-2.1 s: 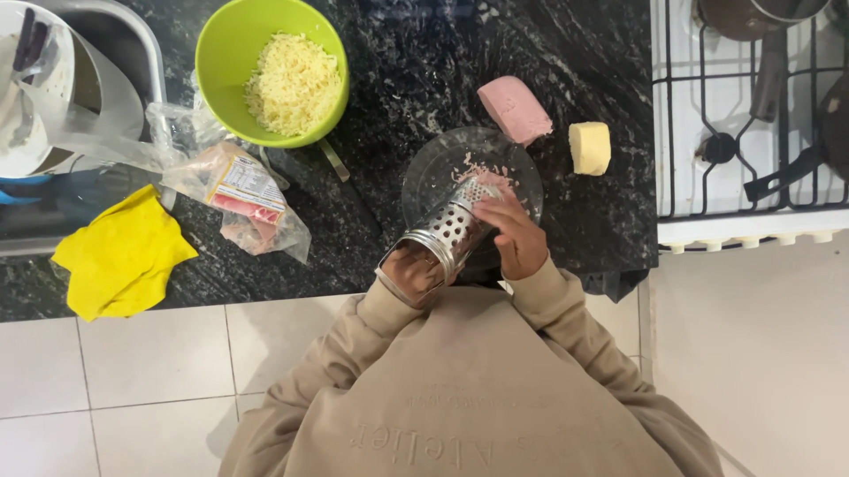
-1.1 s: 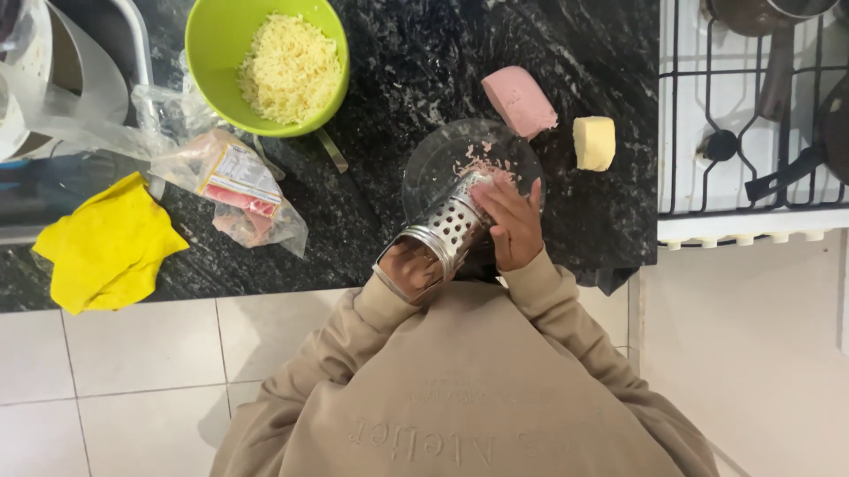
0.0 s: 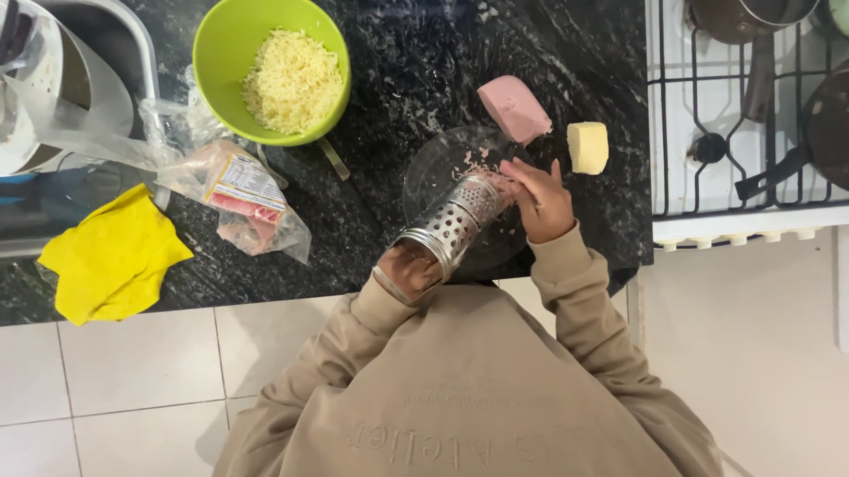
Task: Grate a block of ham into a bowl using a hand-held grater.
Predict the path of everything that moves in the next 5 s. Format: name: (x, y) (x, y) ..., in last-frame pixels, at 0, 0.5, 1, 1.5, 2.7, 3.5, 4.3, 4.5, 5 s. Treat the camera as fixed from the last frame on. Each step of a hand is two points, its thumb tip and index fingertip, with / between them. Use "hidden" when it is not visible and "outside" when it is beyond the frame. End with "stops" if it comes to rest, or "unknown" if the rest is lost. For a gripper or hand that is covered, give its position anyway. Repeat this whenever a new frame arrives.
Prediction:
metal cylindrical grater: (448, 228) (451, 227) (449, 226) (433, 225) (432, 235) (437, 228) stops
pink block of ham: (515, 109) (515, 109) (515, 109) (515, 109) (492, 188) (502, 171) (491, 191) (498, 175) (493, 188)
left hand: (433, 277)/(441, 262) (434, 273)/(443, 264) (427, 277)/(439, 266) (433, 262)/(441, 251) (420, 273)/(434, 262) (424, 274)/(434, 262) (433, 257)/(453, 246) (430, 261)/(448, 249) (430, 277)/(432, 274)
right hand: (517, 183)/(505, 168) (500, 187)/(486, 178) (509, 171)/(501, 160) (516, 167)/(490, 153) (476, 210)/(536, 134) (470, 193)/(519, 138) (465, 215)/(505, 163) (469, 189)/(510, 141) (468, 210)/(504, 157)

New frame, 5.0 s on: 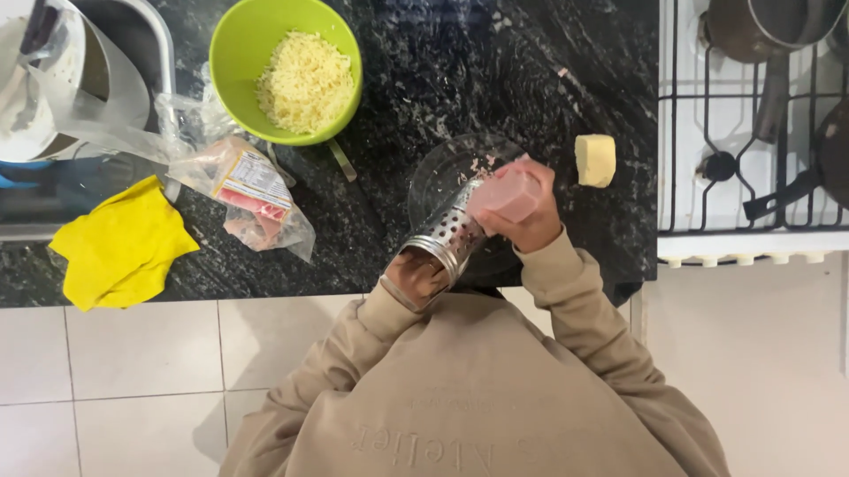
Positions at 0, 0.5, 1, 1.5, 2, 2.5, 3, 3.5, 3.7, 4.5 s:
pink block of ham: (504, 197) (507, 204) (515, 196) (515, 174) (512, 187) (516, 192) (524, 200) (508, 180) (515, 197) (505, 186)
left hand: (438, 283)/(440, 280) (439, 279)/(439, 280) (438, 279)/(437, 279) (439, 279)/(454, 267) stops
right hand: (479, 217)/(517, 168) (481, 223)/(518, 171) (485, 215)/(535, 166) (488, 188)/(530, 139) (489, 202)/(524, 152) (497, 205)/(524, 154) (505, 225)/(528, 159) (488, 200)/(504, 144) (492, 223)/(514, 158) (484, 204)/(508, 149)

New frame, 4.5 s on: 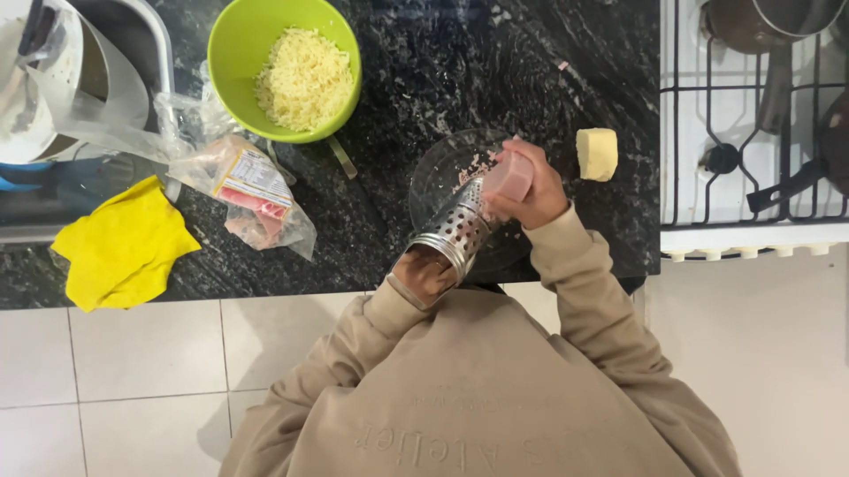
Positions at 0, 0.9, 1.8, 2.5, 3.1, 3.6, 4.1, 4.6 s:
metal cylindrical grater: (454, 232) (460, 234) (459, 233) (460, 234) (454, 231) (435, 211) (430, 204) (416, 199)
pink block of ham: (508, 180) (511, 191) (505, 177) (512, 172) (572, 186) (576, 193) (563, 145) (547, 138)
left hand: (446, 277)/(456, 268) (451, 277)/(460, 270) (450, 276)/(463, 266) (450, 275)/(461, 264) (461, 266)/(463, 254) (450, 247)/(439, 231) (434, 231)/(426, 216) (401, 217)/(387, 208)
right hand: (487, 199)/(510, 142) (493, 203)/(519, 143) (483, 197)/(516, 146) (486, 185)/(523, 138) (550, 190)/(609, 151) (563, 193)/(618, 155) (541, 163)/(592, 112) (542, 162)/(554, 135)

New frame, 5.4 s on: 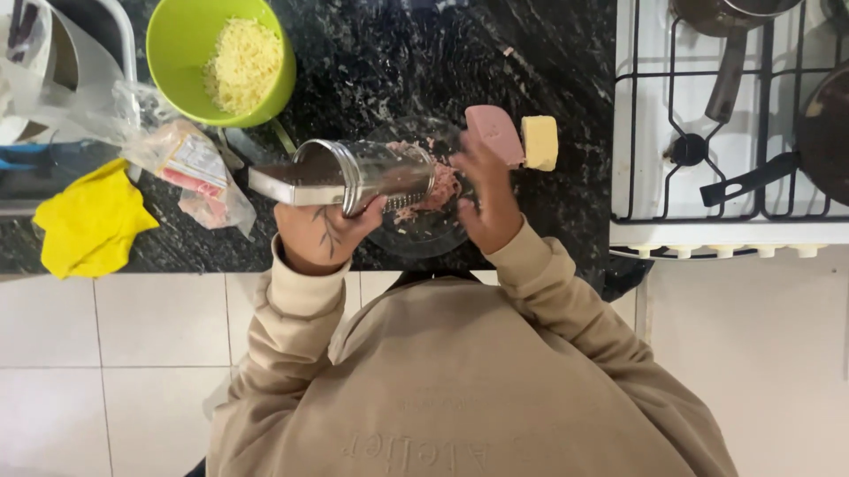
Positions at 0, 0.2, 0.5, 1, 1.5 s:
metal cylindrical grater: (356, 176) (365, 176) (367, 174) (363, 49) outside
left hand: (383, 200)/(363, 174) (395, 199)/(382, 181) (408, 193)/(386, 164) (398, 91)/(388, 63) (416, 58)/(393, 43)
right hand: (462, 194)/(451, 158) (453, 201)/(449, 161) (466, 200)/(464, 167) (487, 194)/(499, 172) (488, 195)/(497, 179)

